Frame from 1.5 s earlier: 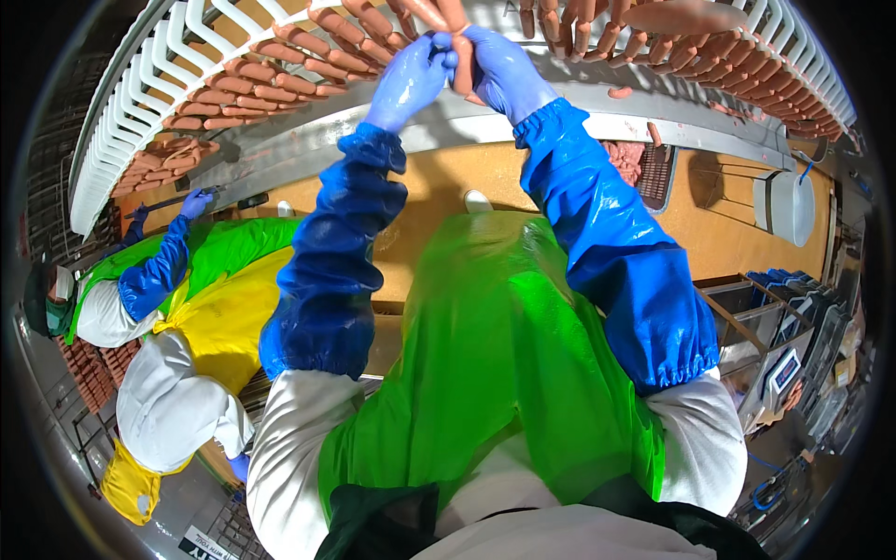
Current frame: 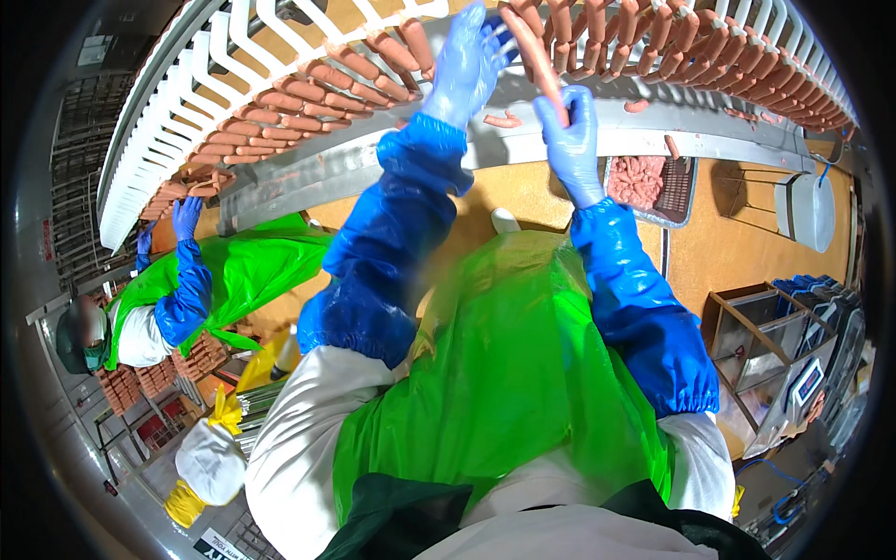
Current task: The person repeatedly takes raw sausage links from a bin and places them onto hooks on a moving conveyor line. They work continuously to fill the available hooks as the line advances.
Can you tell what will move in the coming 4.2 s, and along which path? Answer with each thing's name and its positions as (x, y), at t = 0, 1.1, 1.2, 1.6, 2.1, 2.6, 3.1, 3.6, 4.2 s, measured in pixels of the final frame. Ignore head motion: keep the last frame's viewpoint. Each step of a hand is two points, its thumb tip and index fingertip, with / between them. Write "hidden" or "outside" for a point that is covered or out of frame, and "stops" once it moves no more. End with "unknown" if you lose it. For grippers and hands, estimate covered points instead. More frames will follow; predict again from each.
string of raw sausage links: (539, 63) (456, 44) (465, 32) (516, 53) (494, 49) (449, 55) (456, 94) (679, 46) (787, 118)
left hand: (476, 14)/(501, 15) (541, 81)/(513, 41) (532, 63)/(518, 39) (555, 71)/(543, 54) (531, 84)/(531, 97) (463, 69)/(484, 91) (465, 82)/(463, 83) (417, 129)/(413, 136) (801, 102)/(784, 78)
right hand: (546, 99)/(548, 101) (470, 35)/(455, 39) (489, 40)/(481, 37) (548, 79)/(542, 94) (538, 66)/(552, 81) (468, 51)/(449, 48) (506, 115)/(513, 115) (807, 129)/(805, 123) (798, 144)/(795, 135)

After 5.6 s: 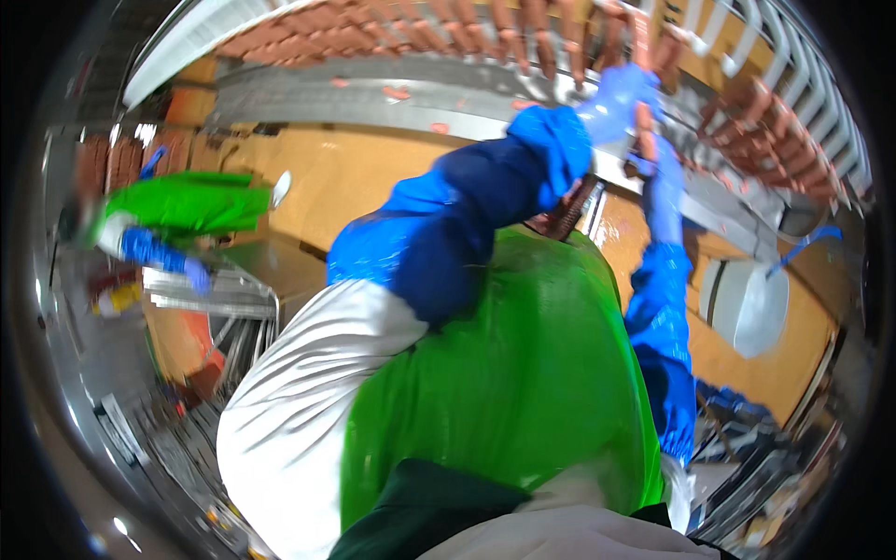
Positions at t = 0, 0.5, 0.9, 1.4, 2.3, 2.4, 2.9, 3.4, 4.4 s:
string of raw sausage links: (644, 98) (626, 60) (632, 53) (625, 95) (598, 97) (578, 98) (564, 98) (524, 102) (457, 112)
left hand: (641, 71)/(647, 78) (643, 84)/(630, 59) (638, 76)/(626, 56) (632, 69)/(639, 81) (618, 62)/(632, 65) (610, 70)/(621, 70) (559, 127)/(565, 116) (509, 92)/(531, 116) (464, 133)/(466, 146)
right hand: (643, 140)/(634, 138) (609, 137)/(628, 128) (661, 117)/(651, 104) (641, 125)/(622, 126) (595, 135)/(586, 128) (590, 140)/(571, 143) (579, 139)/(585, 129) (525, 114)/(531, 99) (472, 135)/(465, 140)

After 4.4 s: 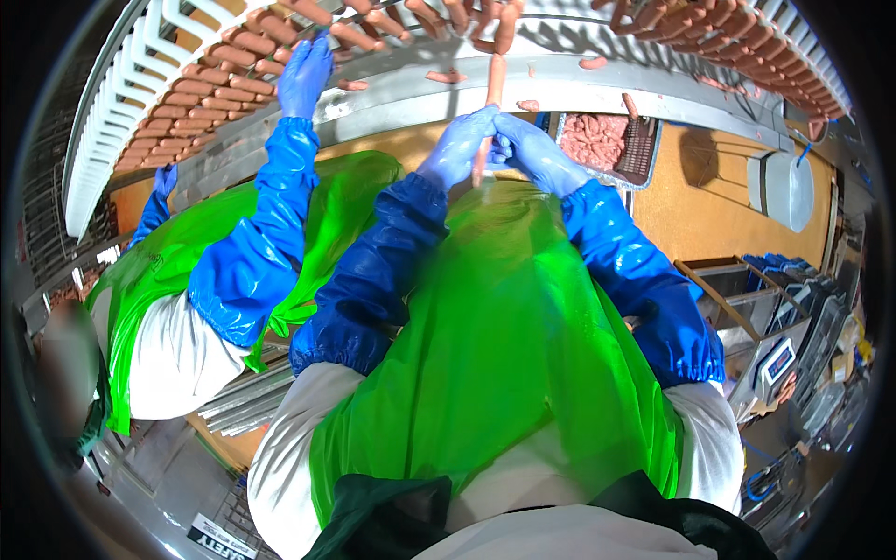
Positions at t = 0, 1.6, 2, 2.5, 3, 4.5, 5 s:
string of raw sausage links: (494, 91) (547, 23) outside outside outside outside hidden
string of raw sausage links: (728, 42) (728, 42) outside (620, 19) (583, 55) (583, 60) (598, 65)
left hand: (490, 109)/(497, 122) (503, 58)/(510, 59) (598, 15)/(584, 5) outside outside/(577, 5) (590, 3)/(602, 9) outside
right hand: (504, 109)/(497, 117) (550, 55)/(555, 56) outside (696, 32)/(663, 41) (640, 74)/(646, 95) (640, 89)/(610, 99) (643, 84)/(619, 101)

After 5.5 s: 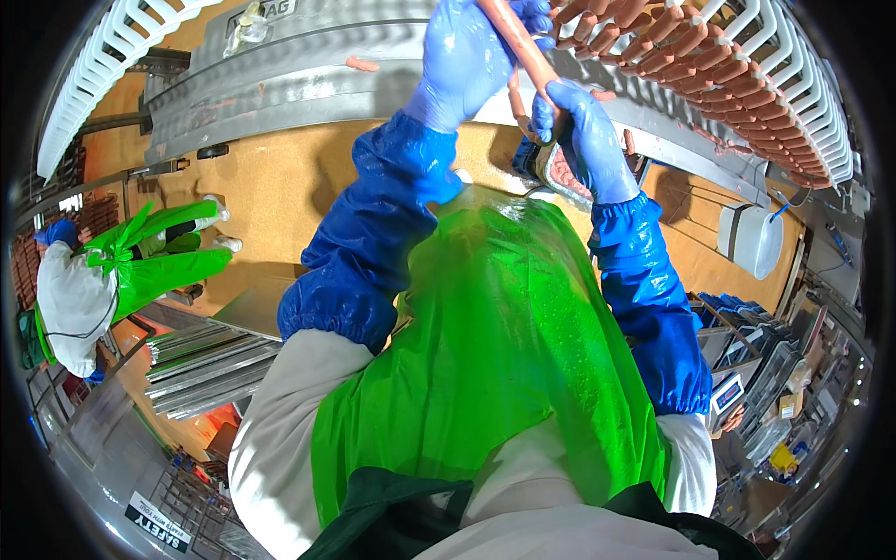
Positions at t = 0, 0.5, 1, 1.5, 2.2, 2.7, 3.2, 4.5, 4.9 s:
string of raw sausage links: (525, 53) (503, 59) (455, 105) (433, 96) (305, 22) outside outside (748, 86) (774, 143)
left hand: outside (517, 102)/(519, 93) (399, 139)/(406, 130) (376, 123)/(373, 95) outside outside outside (772, 126)/(761, 97) (769, 130)/(764, 138)
right hand: (552, 84)/(540, 108) (521, 69)/(521, 89) (474, 49)/(458, 81) (468, 31)/(447, 45) (397, 53)/(407, 55) outside outside (718, 163)/(716, 162) (768, 151)/(751, 146)

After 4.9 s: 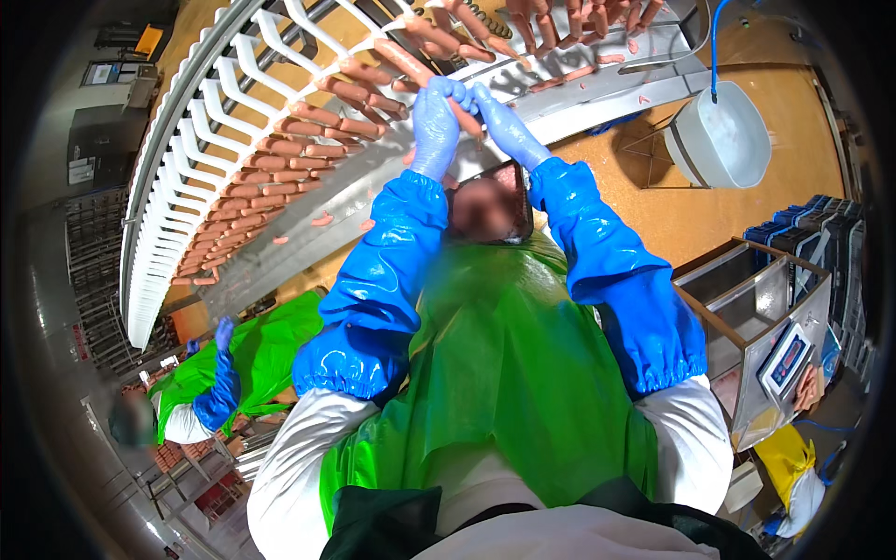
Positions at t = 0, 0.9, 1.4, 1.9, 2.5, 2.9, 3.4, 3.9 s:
string of raw sausage links: (441, 91) (478, 157) (428, 134) (390, 158) (392, 151) (353, 177) (324, 184) (271, 200)
left hand: (439, 81)/(448, 92) (465, 137)/(478, 138) (439, 130)/(448, 122) (399, 183)/(410, 178) (430, 175)/(436, 169) (366, 195)/(387, 203) (328, 212)/(324, 188) (237, 219)/(250, 221)
right hand: (469, 95)/(460, 110) (502, 189)/(505, 176) (465, 179)/(475, 165) (417, 176)/(411, 175) (424, 162)/(438, 174) (350, 193)/(354, 199) (339, 206)/(339, 193) (288, 222)/(296, 215)

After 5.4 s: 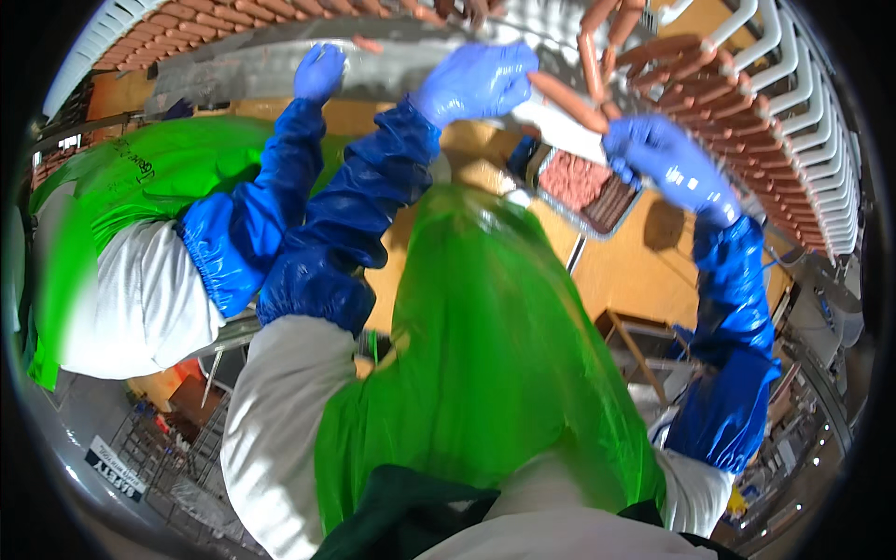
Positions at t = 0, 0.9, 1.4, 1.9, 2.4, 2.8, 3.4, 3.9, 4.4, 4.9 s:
string of raw sausage links: (571, 98) (545, 114) (445, 67) (447, 71) (518, 5) (500, 9) (480, 11) (464, 20) (472, 12) (474, 14)
left hand: (527, 81)/(529, 69) (509, 87)/(505, 85) (432, 111)/(451, 92) (412, 105)/(417, 98) (495, 5)/outside (487, 34)/(490, 23) outside (451, 47)/(448, 47) (442, 37)/(444, 27) (456, 16)/(453, 15)
right hand: (614, 127)/(624, 157) (595, 150)/(580, 162) (473, 85)/(486, 90) (488, 76)/(510, 88) (539, 31)/(542, 25) (505, 38)/(507, 33) outside/(483, 7) (444, 24)/(455, 29) (465, 20)/(456, 18) (496, 14)/(486, 4)

